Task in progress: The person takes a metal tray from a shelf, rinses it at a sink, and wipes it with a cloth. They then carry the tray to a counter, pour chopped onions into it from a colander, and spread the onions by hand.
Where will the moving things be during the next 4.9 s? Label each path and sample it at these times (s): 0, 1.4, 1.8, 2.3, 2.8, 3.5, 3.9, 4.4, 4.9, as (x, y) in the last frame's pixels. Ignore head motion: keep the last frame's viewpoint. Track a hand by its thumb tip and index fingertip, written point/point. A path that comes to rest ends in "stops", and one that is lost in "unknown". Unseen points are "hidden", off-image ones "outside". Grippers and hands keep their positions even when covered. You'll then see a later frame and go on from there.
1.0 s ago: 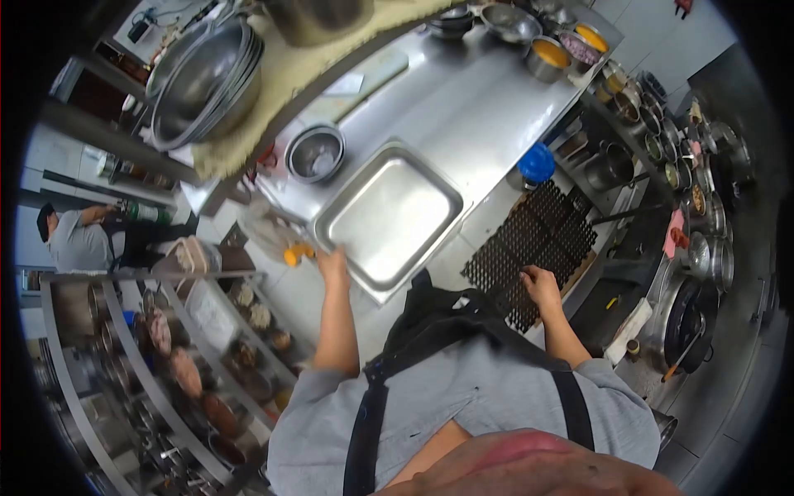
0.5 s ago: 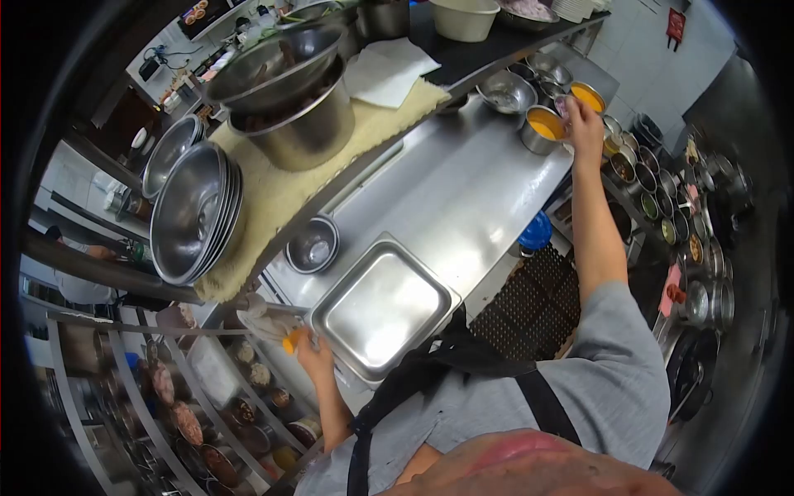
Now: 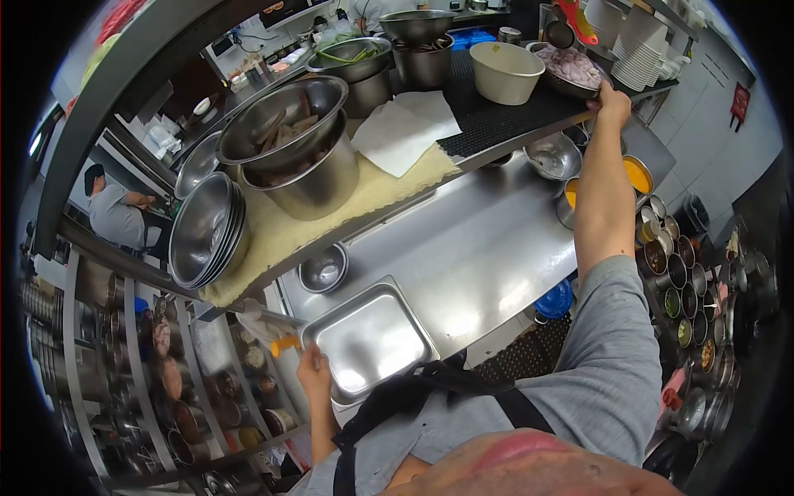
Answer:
rectangular metal tray: (368, 340) (361, 355) stops
round metal colander: (568, 72) (364, 339) (330, 340) (339, 329) (338, 331) (350, 331) (329, 334) (331, 341) (337, 330)
chopped red onions: (569, 64) (345, 352) (324, 362) (306, 375) (331, 371) (302, 412) stops
left hand: (322, 353)/(313, 341) (335, 345)/(327, 327) (330, 329)/(327, 318) (340, 334)/(340, 318) (372, 337)/(372, 326) (375, 342)/(377, 338) (365, 328)/(365, 322) (348, 334)/(350, 329) (339, 305)/(334, 289)
right hand: (601, 78)/(599, 91) (401, 317)/(405, 311) (359, 324)/(361, 321) (379, 307)/(385, 307) (376, 307)/(385, 308) (385, 307)/(394, 307) (365, 313)/(375, 314) (363, 321)/(364, 316) (380, 311)/(382, 308)

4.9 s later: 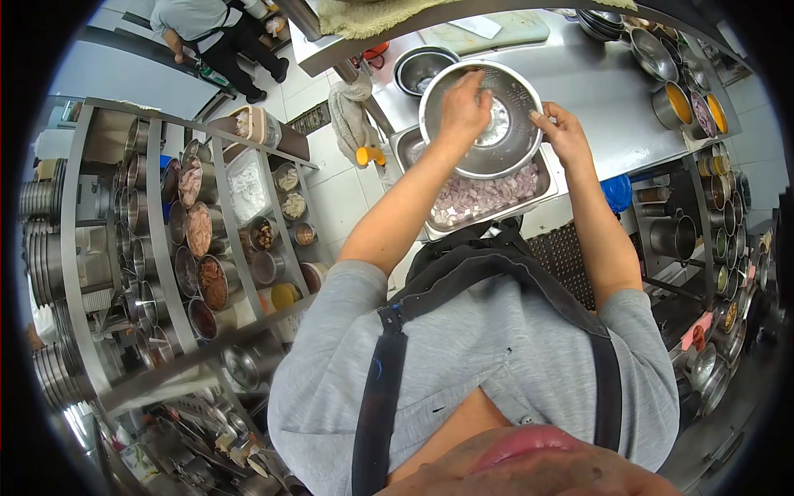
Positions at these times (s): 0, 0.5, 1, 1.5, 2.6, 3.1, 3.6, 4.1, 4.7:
round metal colander: (481, 119) (487, 115) (481, 133) (517, 116) (521, 147) (515, 159) (499, 137) (512, 129) (567, 111)
chopped red onions: (479, 190) (479, 190) (479, 190) (479, 190) (479, 190) (479, 190) (479, 190) (479, 190) (484, 163)
left hand: (488, 90)/(483, 73) (511, 149)/(514, 143) (507, 144)/(509, 137) (474, 154)/(474, 149) (464, 132)/(465, 140) (477, 113)/(475, 112) (548, 136)/(545, 122) (507, 165)/(507, 159) (486, 173)/(493, 146)
right hand: (531, 110)/(528, 110) (538, 100)/(536, 99) (523, 110)/(527, 109) (557, 99)/(559, 98) (565, 124)/(568, 128) (555, 136)/(558, 136) (548, 124)/(546, 125) (556, 116)/(556, 113) (606, 116)/(606, 119)

